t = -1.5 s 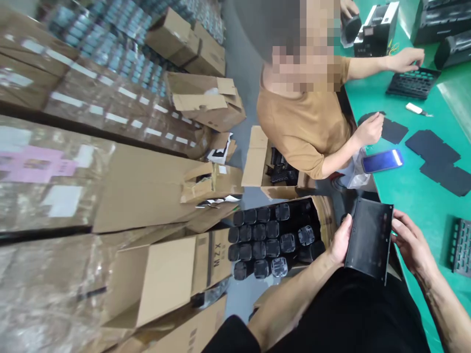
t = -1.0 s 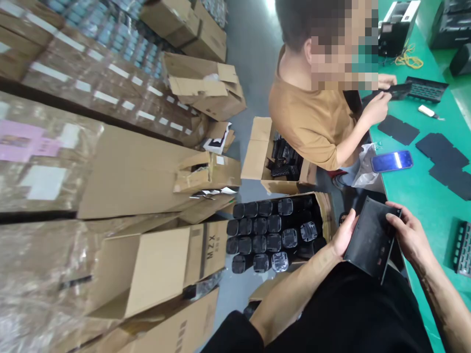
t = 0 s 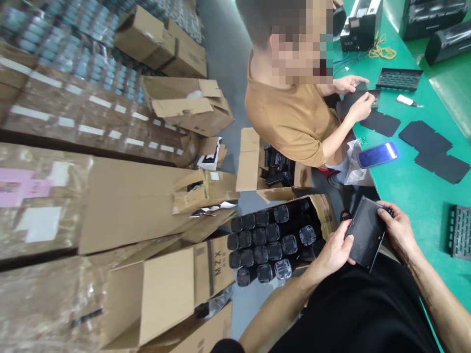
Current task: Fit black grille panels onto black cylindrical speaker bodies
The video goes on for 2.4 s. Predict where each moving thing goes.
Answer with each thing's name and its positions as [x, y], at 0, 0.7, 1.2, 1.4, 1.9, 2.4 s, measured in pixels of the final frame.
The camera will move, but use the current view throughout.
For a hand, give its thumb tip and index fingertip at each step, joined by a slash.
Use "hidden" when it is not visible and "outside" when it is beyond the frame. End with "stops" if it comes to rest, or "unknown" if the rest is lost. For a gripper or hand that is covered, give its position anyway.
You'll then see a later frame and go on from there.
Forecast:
black curved grille panel: [366, 232] [366, 232] [360, 234] [352, 233] [347, 234] [342, 241]
left hand: [353, 235]/[355, 221] [356, 240]/[356, 221] [348, 234]/[352, 226] [341, 238]/[343, 223] [335, 240]/[338, 223] [326, 226]/[342, 232]
right hand: [376, 208]/[376, 205] [376, 207]/[376, 204] [370, 204]/[367, 203] [356, 207]/[357, 203] [345, 209]/[352, 203] [340, 210]/[345, 207]

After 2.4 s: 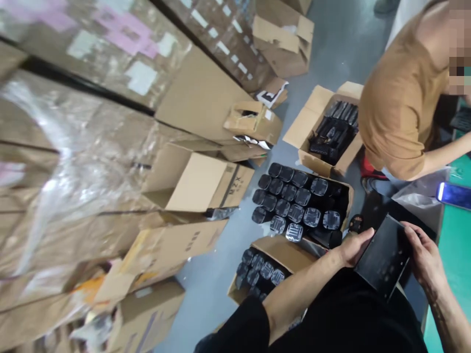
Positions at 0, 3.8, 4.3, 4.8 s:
black curved grille panel: [384, 255] outside outside hidden
left hand: [373, 230]/[384, 245] outside outside outside

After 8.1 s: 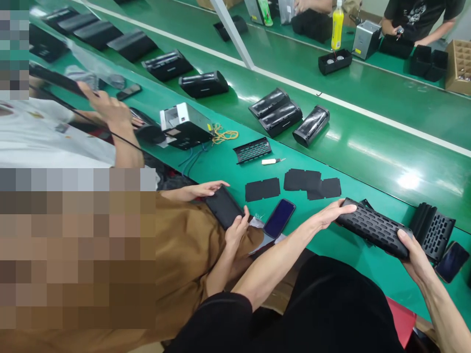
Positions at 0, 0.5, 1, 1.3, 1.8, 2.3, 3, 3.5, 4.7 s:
black curved grille panel: [373, 227] [383, 179] [395, 158] [427, 177] stops
black cylindrical speaker body: [373, 228] [378, 187] [396, 162] [426, 177] stops
black curved grille panel: [224, 208] [224, 208] [224, 208] [302, 231] [329, 225] [352, 238] [363, 245] [361, 238] [350, 223]
left hand: [254, 214]/[259, 218] [346, 178]/[343, 174] [337, 222]/[337, 226] [302, 213]/[300, 212] [319, 204]/[320, 209] [346, 217]/[340, 215] [350, 228]/[348, 221] [350, 226]/[346, 218] [341, 211]/[338, 208]
right hand: [397, 229]/[393, 224] [398, 204]/[393, 204] [407, 170]/[414, 180] [355, 211]/[358, 211] [343, 217]/[346, 209] [369, 230]/[360, 221] [369, 240]/[369, 229] [369, 232]/[369, 227] [359, 218]/[360, 216]

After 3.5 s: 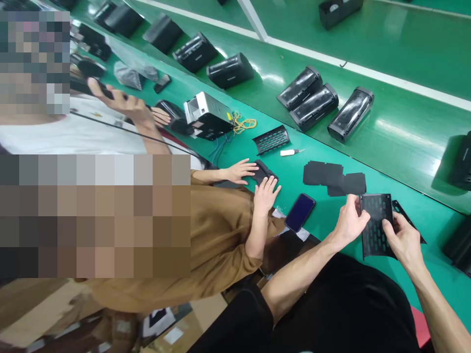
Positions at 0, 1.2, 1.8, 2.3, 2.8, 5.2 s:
black curved grille panel: [377, 226] [357, 205] [353, 211] [354, 207] [348, 205] [349, 207]
left hand: [365, 213]/[362, 206] [356, 199]/[353, 196] [350, 196]/[346, 201] [350, 193]/[346, 199] [341, 191]/[365, 199] [349, 179]/[379, 192]
right hand: [385, 221]/[384, 215] [375, 207]/[376, 205] [373, 209]/[375, 205] [373, 206]/[375, 204] [366, 201]/[369, 202] [432, 230]/[425, 201]

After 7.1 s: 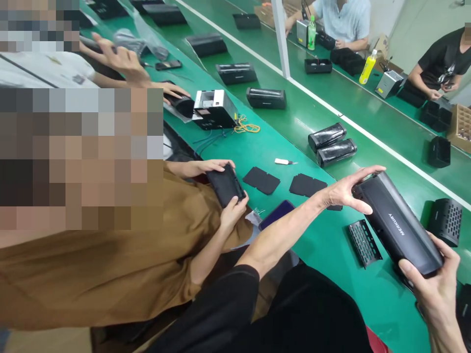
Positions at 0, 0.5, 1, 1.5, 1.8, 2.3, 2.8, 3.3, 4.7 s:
black curved grille panel: hidden hidden hidden hidden hidden hidden [450, 186] [463, 188] hidden
black cylindrical speaker body: [398, 225] [401, 216] [405, 214] [409, 214] [413, 214] [406, 209] [435, 219] [446, 218] [421, 209]
left hand: [370, 218]/[387, 170] [372, 208]/[385, 165] [375, 206]/[390, 161] [377, 209]/[395, 161] [376, 209]/[395, 157] [366, 200]/[376, 152] [371, 216]/[396, 144] [380, 207]/[402, 132] [395, 198]/[391, 149]
right hand: [399, 259]/[431, 237] [408, 257]/[441, 229] [413, 259]/[449, 227] [418, 261]/[451, 229] [423, 262]/[453, 229] [426, 256]/[466, 219] [451, 279]/outside [470, 275]/outside [444, 246]/outside

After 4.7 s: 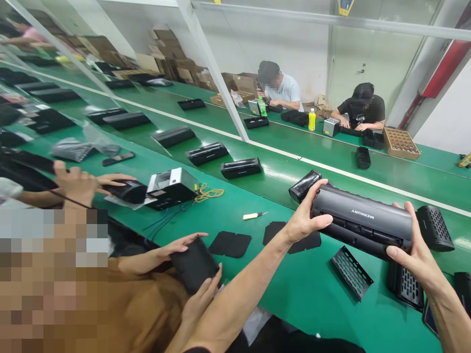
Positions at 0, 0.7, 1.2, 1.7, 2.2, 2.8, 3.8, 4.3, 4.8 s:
black curved grille panel: hidden hidden hidden [350, 240] [341, 252] [329, 269] [331, 278] [334, 284] [338, 288]
black cylindrical speaker body: [361, 221] [363, 219] [362, 223] [343, 253] [345, 260] [389, 255] [365, 250] stops
left hand: [332, 221]/[327, 182] [331, 209]/[328, 184] [332, 225]/[329, 184] [326, 247]/[346, 245] [330, 260]/[342, 240] [311, 251]/[343, 249] [323, 268]/[326, 258] [323, 260]/[328, 265] [324, 265]/[327, 268]
right hand: [386, 244]/[406, 203] [382, 246]/[408, 205] [388, 252]/[407, 211] [350, 277]/[366, 254] [346, 278]/[362, 249] [410, 278]/[401, 265] [366, 265]/[375, 247] [342, 299]/[354, 290] [343, 305]/[346, 305]

